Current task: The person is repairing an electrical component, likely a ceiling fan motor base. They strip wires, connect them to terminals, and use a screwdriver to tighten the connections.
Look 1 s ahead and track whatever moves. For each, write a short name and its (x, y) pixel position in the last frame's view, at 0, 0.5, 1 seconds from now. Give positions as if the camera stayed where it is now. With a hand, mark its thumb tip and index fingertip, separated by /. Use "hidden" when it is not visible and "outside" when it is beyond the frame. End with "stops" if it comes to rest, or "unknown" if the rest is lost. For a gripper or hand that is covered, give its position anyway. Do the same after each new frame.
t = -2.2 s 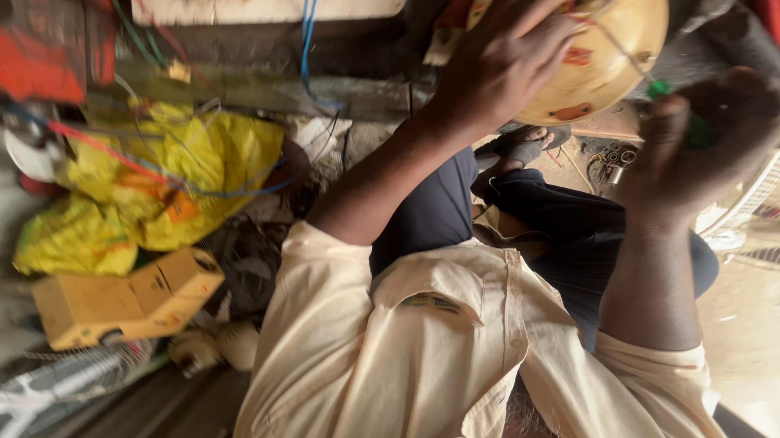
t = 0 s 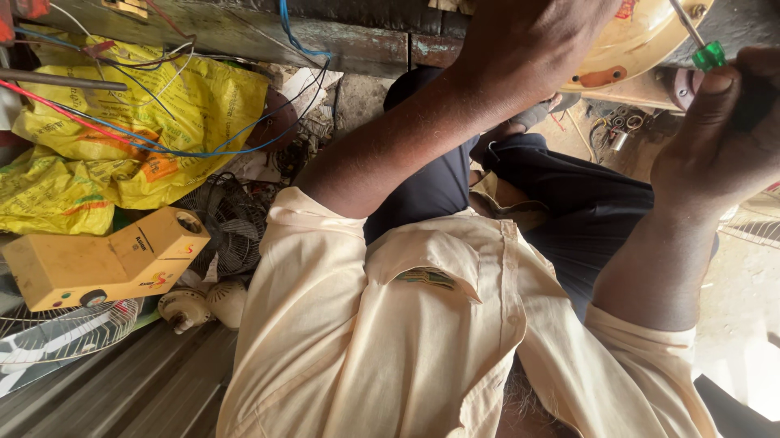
green-handled screwdriver: (708, 56) (714, 55) (686, 53)
right hand: (725, 80)/(734, 65) (715, 73)/(739, 62) (680, 72)/(710, 53)

